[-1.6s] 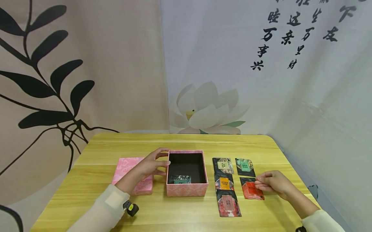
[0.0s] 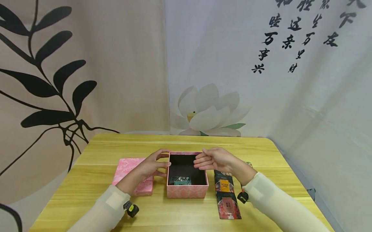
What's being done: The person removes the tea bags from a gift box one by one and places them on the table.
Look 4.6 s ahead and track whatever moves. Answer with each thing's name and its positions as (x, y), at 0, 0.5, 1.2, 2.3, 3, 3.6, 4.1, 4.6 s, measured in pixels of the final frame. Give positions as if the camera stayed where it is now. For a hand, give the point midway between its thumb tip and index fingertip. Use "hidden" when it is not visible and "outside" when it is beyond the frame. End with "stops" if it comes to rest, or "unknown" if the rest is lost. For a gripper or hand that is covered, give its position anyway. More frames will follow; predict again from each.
teal and black tea bag: (182, 182) (182, 182) (182, 182) (182, 182) (182, 181) (181, 181) (183, 178) (185, 171)
right hand: (196, 153) (186, 152) (178, 158) (174, 166) (171, 168) (174, 179) (173, 175) (179, 164)

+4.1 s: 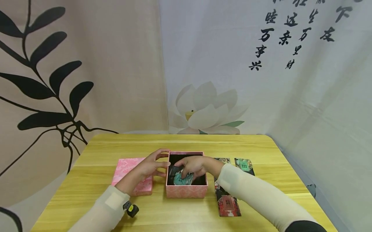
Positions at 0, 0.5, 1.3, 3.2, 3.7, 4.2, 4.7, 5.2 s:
teal and black tea bag: (182, 177) (184, 170) (196, 161) (256, 196) (258, 205) (261, 215) (262, 217) hidden
right hand: (172, 174) (178, 163) (193, 154) (257, 190) unknown

